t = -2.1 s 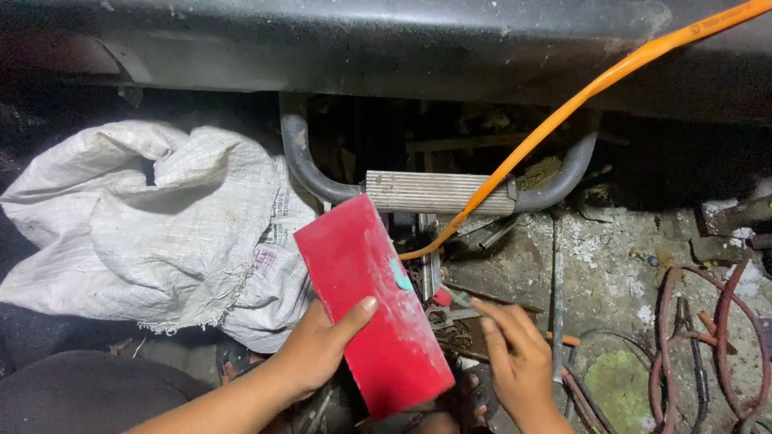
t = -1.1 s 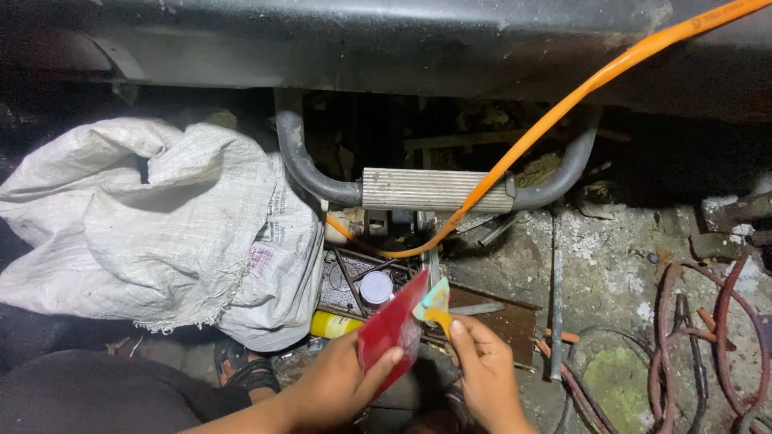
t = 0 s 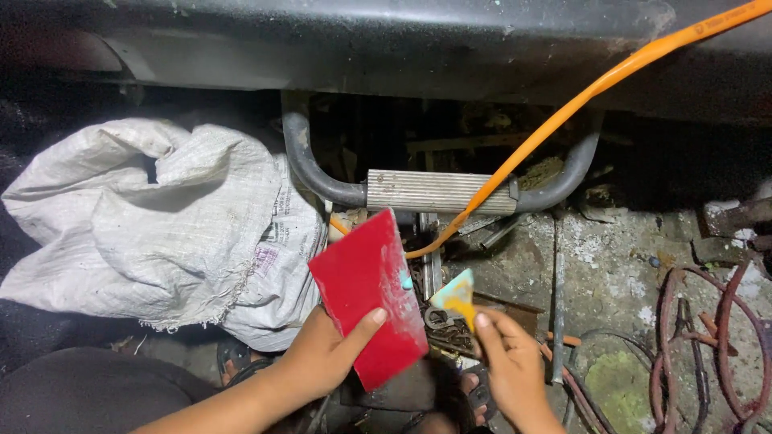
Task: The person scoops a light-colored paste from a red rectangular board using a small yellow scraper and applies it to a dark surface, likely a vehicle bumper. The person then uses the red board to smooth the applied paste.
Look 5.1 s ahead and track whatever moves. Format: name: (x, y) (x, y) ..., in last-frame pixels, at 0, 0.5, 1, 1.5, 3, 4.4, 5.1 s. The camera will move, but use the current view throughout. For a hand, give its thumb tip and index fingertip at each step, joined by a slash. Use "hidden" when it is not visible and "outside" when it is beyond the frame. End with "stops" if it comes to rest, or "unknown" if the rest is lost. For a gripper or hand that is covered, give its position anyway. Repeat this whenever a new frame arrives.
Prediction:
red rectangular board: (369, 299) (396, 319) (378, 314) (382, 321) (375, 308) (392, 314) (384, 330)
small yellow scraper: (460, 304) (435, 319) (458, 311) (447, 303) (444, 298) (438, 307) (442, 315)
left hand: (378, 312)/(388, 304) (399, 340)/(408, 315) (383, 315)/(390, 317) (374, 307)/(388, 299) (383, 321)/(387, 326) (395, 335)/(399, 317) (376, 314)/(394, 296)
right hand: (481, 322)/(466, 312) (449, 332)/(440, 323) (472, 332)/(464, 313) (464, 327)/(460, 299) (460, 315)/(446, 304) (459, 321)/(446, 313) (467, 330)/(458, 307)

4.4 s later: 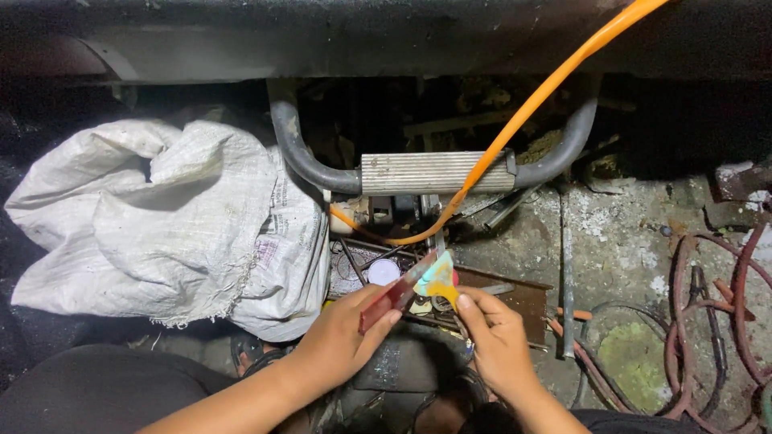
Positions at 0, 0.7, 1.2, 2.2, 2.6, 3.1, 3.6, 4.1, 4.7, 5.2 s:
red rectangular board: (393, 295) (386, 311) (365, 276) (390, 311) (382, 301) (388, 292) (379, 300) (380, 301) (384, 288) (371, 291)
small yellow scraper: (442, 287) (444, 293) (432, 292) (440, 293) (450, 278) (435, 290) (457, 281) (451, 276) (429, 295) (426, 296)
left hand: (397, 316)/(401, 298) (376, 296)/(395, 278) (381, 297)/(387, 295) (389, 306)/(401, 299) (377, 297)/(390, 283) (395, 316)/(398, 302) (381, 297)/(391, 296) (370, 287)/(387, 278) (394, 309)/(396, 300) (383, 304)/(393, 304)
right hand: (463, 299)/(450, 292) (470, 308)/(460, 285) (456, 306)/(445, 298) (461, 314)/(459, 288) (475, 299)/(469, 275) (454, 304)/(442, 294) (478, 307)/(473, 284) (475, 296)/(468, 274) (448, 310)/(442, 300) (445, 310)/(438, 302)

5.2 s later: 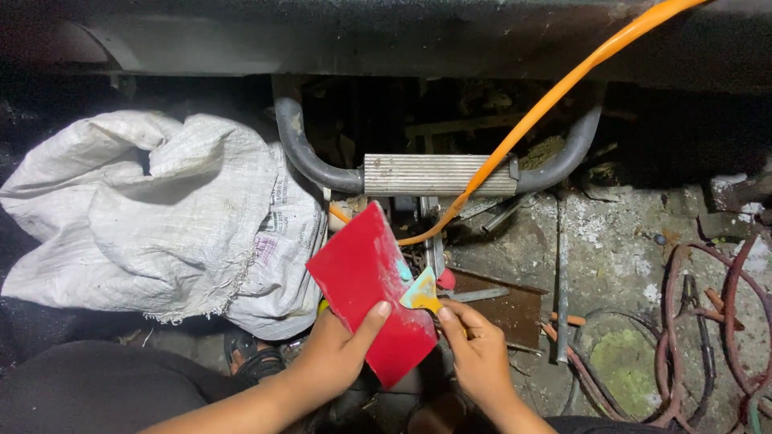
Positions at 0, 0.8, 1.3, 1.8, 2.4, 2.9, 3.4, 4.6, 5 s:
red rectangular board: (372, 293) (394, 302) (408, 310) (393, 323) (362, 270) (405, 306) (393, 321) (392, 304) (393, 321)
small yellow scraper: (425, 299) (429, 301) (438, 300) (442, 295) (456, 282) (444, 297) (440, 303) (455, 282) (437, 301)
left hand: (383, 306)/(392, 306) (399, 323)/(405, 297) (401, 337)/(417, 296) (393, 313)/(404, 303) (374, 293)/(378, 287) (402, 331)/(418, 290) (388, 309)/(406, 292) (395, 321)/(388, 333) (389, 308)/(406, 290)
right hand: (444, 313)/(436, 305) (444, 314)/(437, 305) (450, 311)/(436, 303) (466, 314)/(460, 290) (475, 301)/(467, 286) (461, 308)/(451, 302) (461, 320)/(456, 298) (474, 300)/(465, 289) (460, 319)/(455, 295)

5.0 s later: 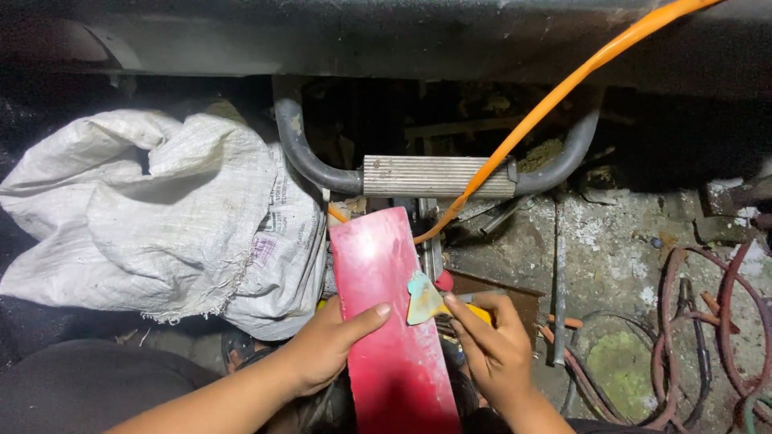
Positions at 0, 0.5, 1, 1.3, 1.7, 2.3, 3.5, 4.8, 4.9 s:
red rectangular board: (391, 323) (365, 283) (395, 306) (396, 316) (408, 315) (393, 323) (403, 309) (373, 289) (379, 296)
small yellow scraper: (435, 304) (467, 280) (431, 308) (434, 309) (445, 304) (443, 307) (444, 303) (435, 303) (434, 302)
left hand: (387, 310)/(404, 292) (376, 297)/(383, 298) (399, 327)/(409, 296) (401, 335)/(416, 293) (402, 341)/(420, 297) (388, 319)/(412, 298) (398, 334)/(416, 293) (384, 309)/(388, 309) (392, 318)/(390, 322)
right hand: (458, 322)/(453, 298) (492, 299)/(480, 288) (448, 321)/(439, 310) (448, 320)/(440, 311) (459, 316)/(449, 305) (465, 323)/(461, 298) (458, 315)/(449, 306) stops

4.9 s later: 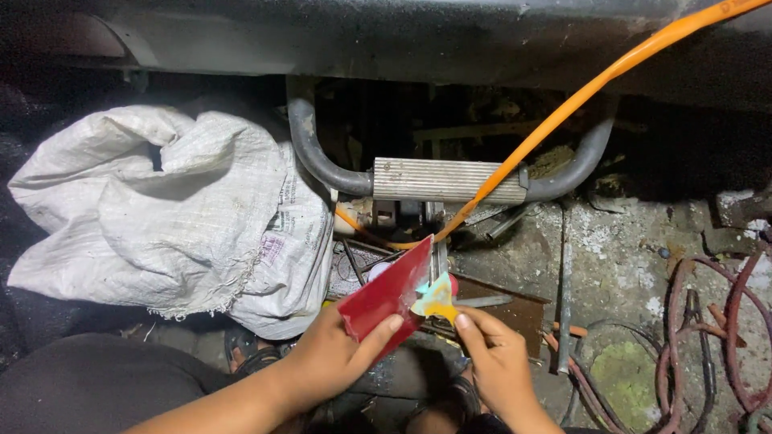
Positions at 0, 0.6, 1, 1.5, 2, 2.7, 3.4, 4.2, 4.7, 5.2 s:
red rectangular board: (386, 299) (396, 310) (394, 323) (381, 276) (410, 303) (395, 319) (385, 291) (390, 312) (387, 321) (354, 266)
small yellow scraper: (439, 306) (459, 295) (443, 308) (447, 297) (439, 300) (445, 306) (436, 301) (448, 304) (444, 306) (444, 295)
left hand: (399, 321)/(396, 325) (401, 322)/(389, 343) (386, 309)/(402, 293) (387, 304)/(393, 267) (405, 323)/(420, 285) (392, 310)/(407, 293) (393, 313)/(390, 316) (393, 308)/(400, 308) (382, 308)/(396, 290) (367, 291)/(367, 297)
right hand: (461, 320)/(451, 309) (476, 313)/(463, 301) (465, 326)/(461, 300) (472, 315)/(462, 302) (458, 314)/(443, 309) (468, 325)/(462, 301) (460, 315)/(447, 307) (473, 323)/(465, 303) (469, 322)/(463, 300) (470, 308)/(457, 300)

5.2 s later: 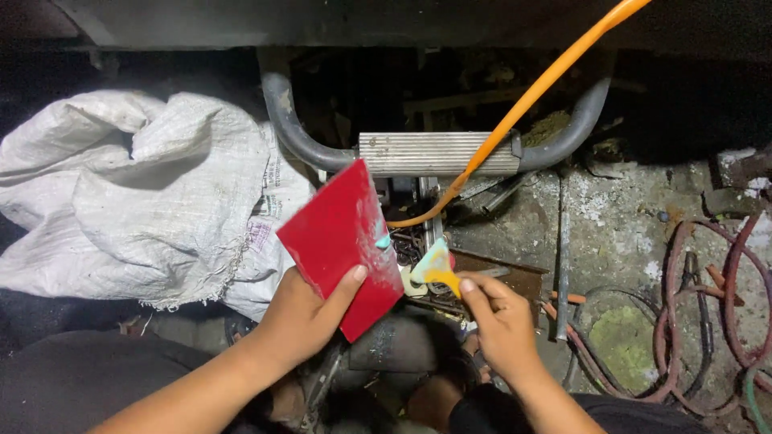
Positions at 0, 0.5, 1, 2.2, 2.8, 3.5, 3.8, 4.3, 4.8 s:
red rectangular board: (343, 248) (373, 273) (381, 292) (356, 237) (370, 258) (376, 267) (378, 273) (380, 270) (376, 266)
small yellow scraper: (439, 272) (419, 283) (441, 258) (439, 257) (428, 263) (428, 264) (434, 269) (442, 267) (450, 267)
left hand: (357, 273)/(358, 278) (384, 295)/(378, 304) (388, 290)/(389, 307) (367, 254)/(367, 267) (380, 274)/(380, 284) (383, 272)/(390, 280) (381, 270)/(388, 266) (385, 275)/(394, 276) (380, 271)/(389, 269)
right hand: (465, 284)/(453, 276) (444, 294)/(433, 289) (463, 280)/(451, 268) (462, 276)/(452, 264) (450, 280)/(441, 270) (451, 283)/(443, 270) (460, 286)/(449, 272) (469, 281)/(461, 271) (478, 282)/(470, 275)

